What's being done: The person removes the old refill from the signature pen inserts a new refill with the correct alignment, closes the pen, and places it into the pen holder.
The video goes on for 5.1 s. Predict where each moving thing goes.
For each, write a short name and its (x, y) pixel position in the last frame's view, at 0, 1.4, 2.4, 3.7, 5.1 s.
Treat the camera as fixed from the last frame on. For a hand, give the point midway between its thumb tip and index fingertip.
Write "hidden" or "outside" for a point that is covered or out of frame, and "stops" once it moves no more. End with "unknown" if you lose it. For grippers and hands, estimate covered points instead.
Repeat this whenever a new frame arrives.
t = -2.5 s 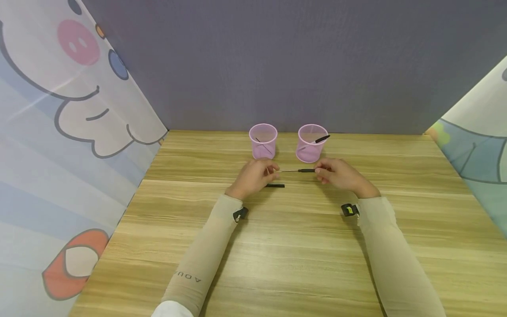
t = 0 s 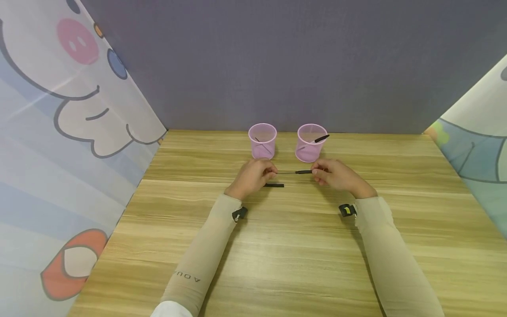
thin pen refill: (288, 173) (287, 172) (287, 172) (284, 170) (276, 171)
left hand: (276, 175) (274, 174) (273, 173) (270, 172) (264, 173)

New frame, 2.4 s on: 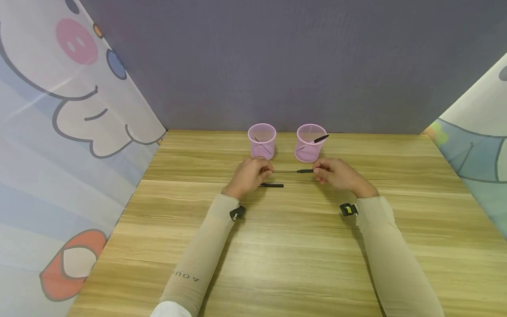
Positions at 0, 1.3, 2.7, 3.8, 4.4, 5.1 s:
thin pen refill: (286, 172) (283, 170) (276, 171) (267, 177) stops
left hand: (272, 173) (269, 172) (264, 173) (255, 178) stops

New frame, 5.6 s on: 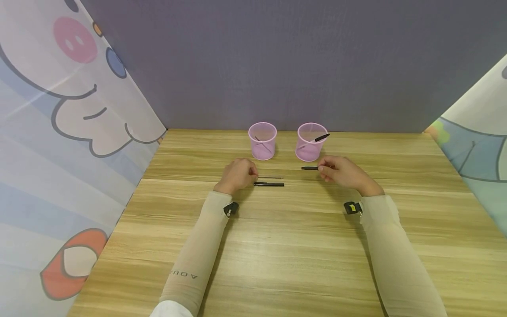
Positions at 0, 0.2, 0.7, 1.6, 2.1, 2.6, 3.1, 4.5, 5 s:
thin pen refill: hidden hidden hidden hidden hidden hidden hidden (255, 136) (263, 153)
left hand: (255, 178) (256, 177) (254, 165) (253, 132) (262, 134) (270, 136) (272, 135) (238, 134) (247, 155)

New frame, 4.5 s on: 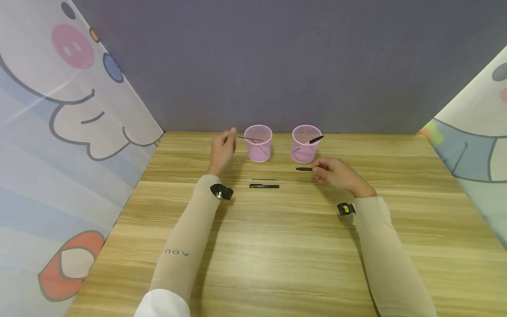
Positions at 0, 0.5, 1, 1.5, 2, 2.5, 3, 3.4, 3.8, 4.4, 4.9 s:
thin pen refill: (250, 138) (258, 155) (262, 164) (260, 164) (261, 163) (263, 168) (266, 167) (267, 167) (268, 167) stops
left hand: (233, 136) (241, 157) (245, 164) (243, 164) (245, 165) (249, 167) (250, 168) (251, 169) (252, 169) stops

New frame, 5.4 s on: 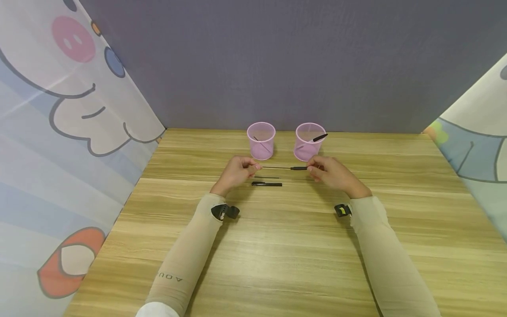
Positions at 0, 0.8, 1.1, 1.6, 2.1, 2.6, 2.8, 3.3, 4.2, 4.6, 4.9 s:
left hand: (259, 168) (259, 168) (259, 169) (261, 170) (264, 171) (267, 172) (268, 172) (269, 174) (272, 175) stops

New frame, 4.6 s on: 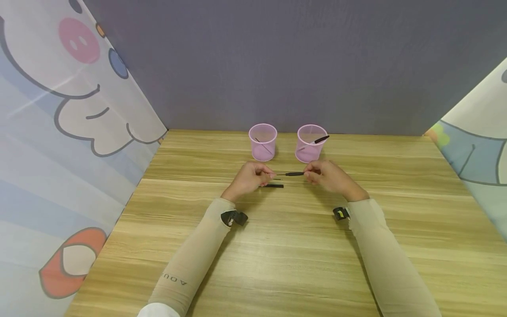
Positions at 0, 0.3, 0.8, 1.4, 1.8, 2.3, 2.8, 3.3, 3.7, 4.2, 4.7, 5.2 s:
black pen grip section: (295, 173) (295, 173) (295, 174) (298, 172) (299, 172) (299, 172) (300, 172) (300, 172) (303, 169) stops
black pen barrel with clip: (270, 186) (270, 186) (270, 186) (270, 186) (270, 186) (270, 185) (269, 186) (270, 185) (269, 181) (267, 179) stops
thin pen refill: (282, 174) (282, 174) (282, 175) (284, 174) (285, 174) (285, 173) stops
left hand: (274, 177) (275, 178) (275, 178) (266, 177) (261, 184) (259, 187) (258, 189) (260, 190) (260, 185) (256, 183) stops
right hand: (308, 176) (307, 177) (308, 176) (310, 175) (311, 174) (312, 174) (312, 175) (313, 174) (316, 172) stops

